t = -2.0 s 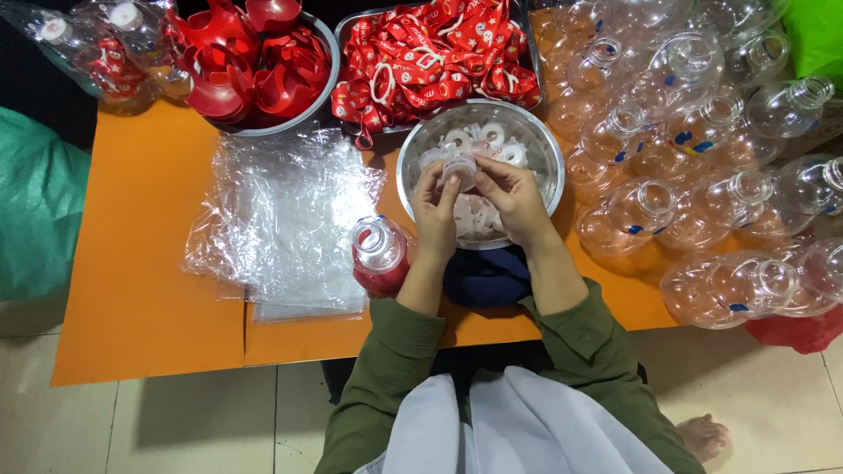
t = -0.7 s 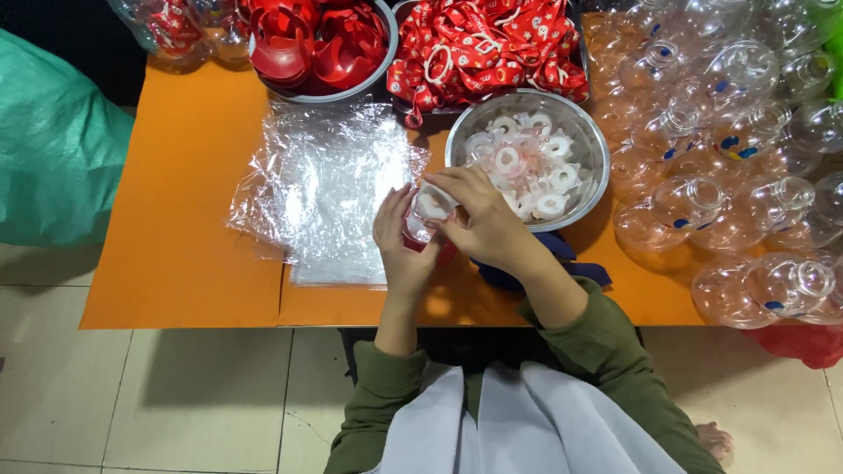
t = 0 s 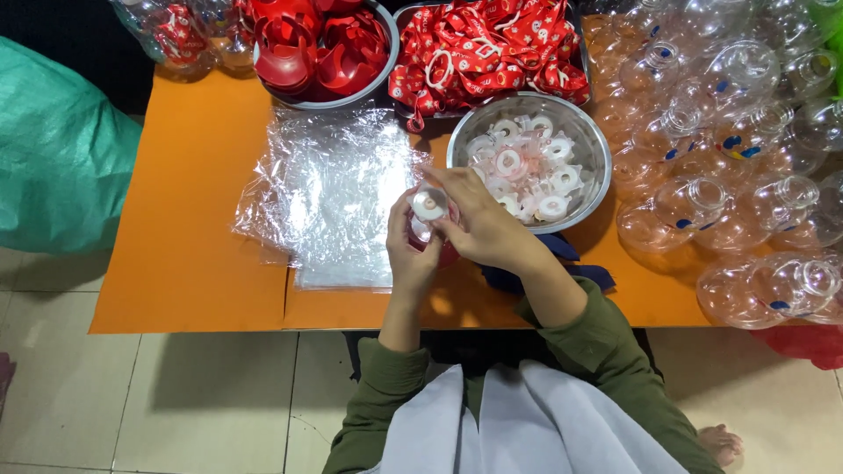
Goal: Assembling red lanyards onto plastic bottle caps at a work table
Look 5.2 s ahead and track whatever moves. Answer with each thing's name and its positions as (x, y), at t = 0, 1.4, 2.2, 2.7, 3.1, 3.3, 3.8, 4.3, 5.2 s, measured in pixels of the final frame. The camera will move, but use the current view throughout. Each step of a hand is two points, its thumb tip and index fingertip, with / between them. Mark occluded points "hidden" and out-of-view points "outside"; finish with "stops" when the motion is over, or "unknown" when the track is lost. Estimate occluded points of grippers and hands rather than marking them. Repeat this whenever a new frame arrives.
translucent white bottle cap: (429, 204) (427, 205) (550, 156) (536, 149) (531, 158) (531, 162) (534, 165) (527, 166) (493, 159)
left hand: (443, 223)/(421, 190) (450, 220)/(423, 192) (541, 245)/(547, 228) (528, 154)/(526, 132) (525, 164)/(524, 140) (525, 164)/(524, 142) (531, 170)/(532, 147) (528, 165)/(524, 147) (487, 161)/(491, 134)
right hand: (436, 223)/(419, 172) (421, 223)/(429, 184) (532, 173)/(552, 130) (534, 175)/(544, 132) (537, 166)/(543, 141) (535, 169)/(538, 144) (534, 171)/(538, 145) (549, 166)/(539, 146) (557, 152)/(550, 147)

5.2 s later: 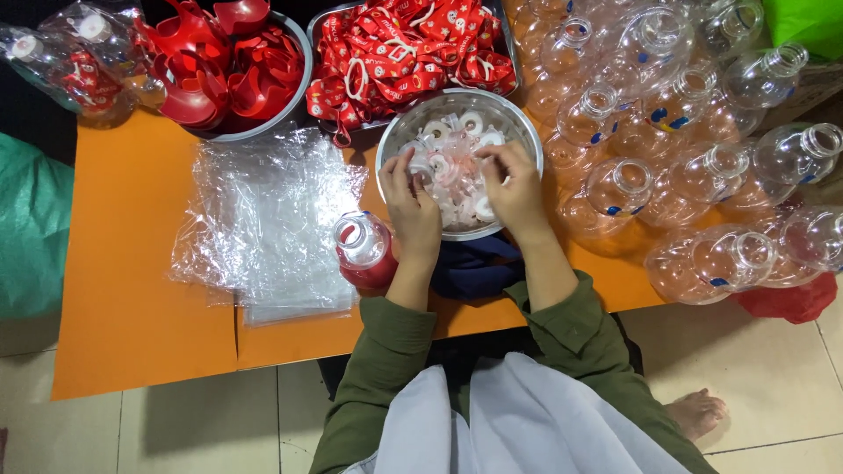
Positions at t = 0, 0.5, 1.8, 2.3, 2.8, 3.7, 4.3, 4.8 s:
translucent pinkish bottle cap: hidden hidden hidden hidden (439, 184) (438, 170) (427, 166) (422, 169)
navy blue cloth: (476, 269) (476, 269) (476, 269) (476, 269) (471, 274) (471, 241) (462, 245) (457, 252)
left hand: (415, 176)/(412, 149) (421, 191)/(401, 150) (445, 184)/(424, 150) (454, 176)/(439, 155) (446, 185)/(422, 166) (441, 180)/(429, 152) (432, 174)/(421, 154) (425, 177)/(427, 158)
right hand: (485, 157)/(476, 153) (459, 196)/(463, 169) (443, 180)/(447, 152) (460, 176)/(467, 148) (477, 260)/(481, 248) (461, 143)/(477, 164) (446, 163)/(441, 157) (431, 176)/(424, 166)

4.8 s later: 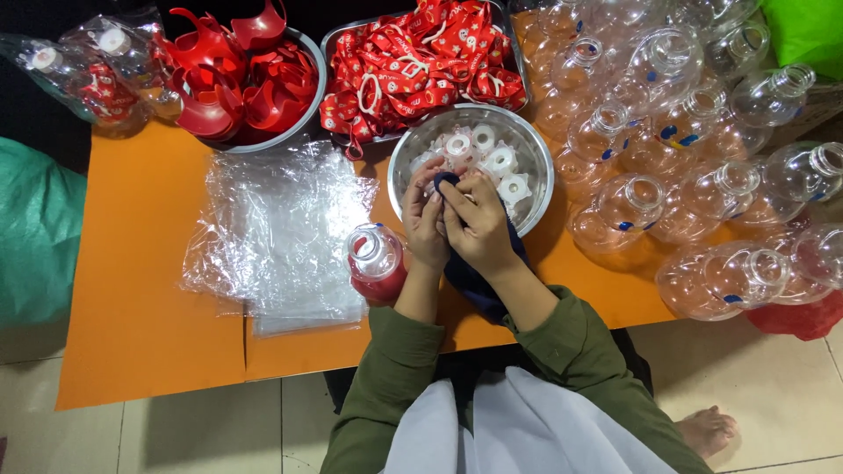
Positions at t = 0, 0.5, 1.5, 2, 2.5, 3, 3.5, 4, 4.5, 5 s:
translucent pinkish bottle cap: (436, 186) (440, 184) (431, 190) (433, 197) (433, 188) (430, 194) stops
left hand: (437, 194)/(440, 174) (422, 191)/(432, 189) (414, 194)/(418, 167) (427, 193)/(402, 161) (420, 192)/(414, 159) (410, 201)/(406, 165) (411, 196)/(415, 160) (411, 198)/(408, 170) (412, 204)/(412, 169) (401, 197)/(415, 172)

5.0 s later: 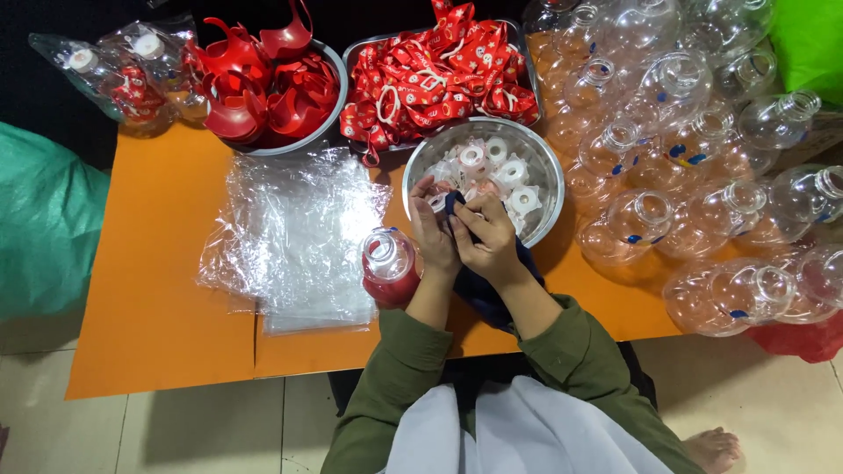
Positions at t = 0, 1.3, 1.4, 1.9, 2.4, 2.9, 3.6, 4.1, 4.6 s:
navy blue cloth: (482, 282) (477, 276) (478, 273) (485, 262) (483, 269) (483, 279) stops
left hand: (415, 203)/(429, 180) (449, 201)/(412, 176) (447, 202)/(416, 186) (416, 203)/(429, 176) (416, 199)/(433, 176) (413, 207)/(444, 187) (426, 207)/(454, 190) (434, 206)/(467, 192) (431, 199)/(464, 190)
right hand: (452, 214)/(449, 201) (465, 208)/(458, 188) (473, 200)/(468, 180) (491, 188)/(501, 219) (467, 203)/(476, 200) (469, 217)/(454, 215) (474, 210)/(461, 205) (475, 206)/(465, 199) (470, 208)/(461, 207)

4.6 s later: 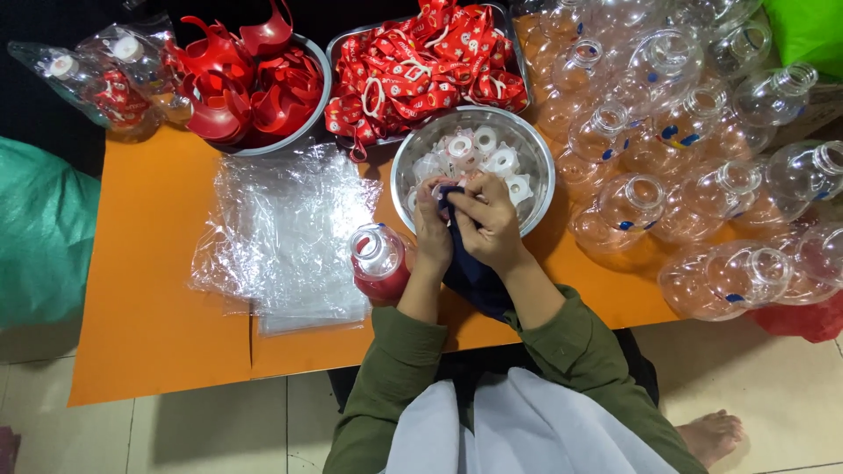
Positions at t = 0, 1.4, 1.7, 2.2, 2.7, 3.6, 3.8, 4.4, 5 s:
left hand: (418, 191)/(453, 181) (430, 202)/(426, 184) (423, 193)/(407, 170) (429, 201)/(420, 188) (447, 196)/(420, 182) (461, 202)/(444, 159) (439, 193)/(433, 165) (446, 202)/(433, 178) (453, 196)/(429, 165)
right hand: (457, 199)/(448, 198) (471, 194)/(455, 188) (482, 193)/(471, 184) (447, 205)/(446, 189) (447, 194)/(448, 191) (461, 188)/(464, 194) (453, 194)/(455, 201) (454, 196)/(454, 196) (462, 204)/(453, 186)

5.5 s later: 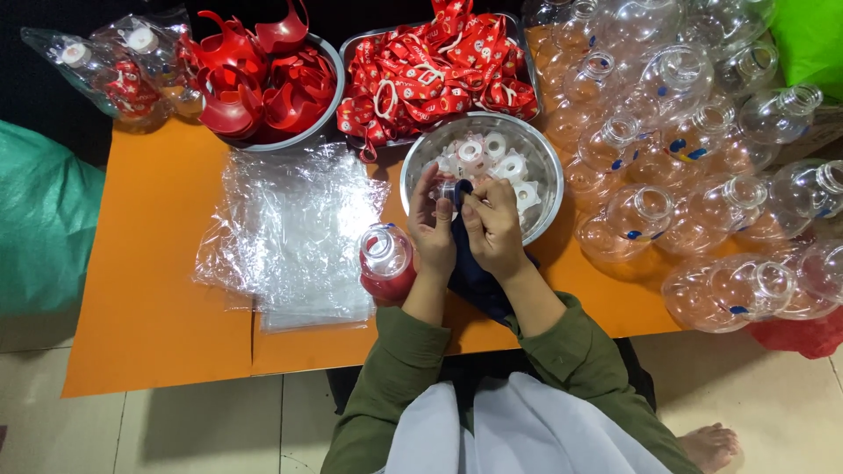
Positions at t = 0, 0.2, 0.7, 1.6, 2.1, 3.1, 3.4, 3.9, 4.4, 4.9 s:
translucent pinkish bottle cap: (452, 192) (450, 192) (433, 196) (434, 196) (443, 195) (444, 194) (445, 190) (450, 193) (449, 186) (456, 191)
navy blue cloth: (474, 270) (476, 270) (479, 277) (483, 280) (481, 292) stops
left hand: (443, 200)/(431, 166) (441, 201)/(434, 165) (406, 205)/(417, 177) (410, 207)/(422, 181) (416, 197)/(423, 173) (413, 190)/(439, 190) (418, 193)/(439, 189) (439, 204)/(442, 180) (449, 197)/(434, 174) (455, 197)/(446, 176)
right hand: (465, 206)/(455, 196) (470, 205)/(458, 211) (470, 237)/(455, 229) (486, 301)/(481, 293) (467, 209)/(473, 201) (457, 193)/(461, 184) (453, 194)/(448, 195) (458, 186)/(453, 193) (458, 187)/(454, 190) (462, 190)/(457, 170)

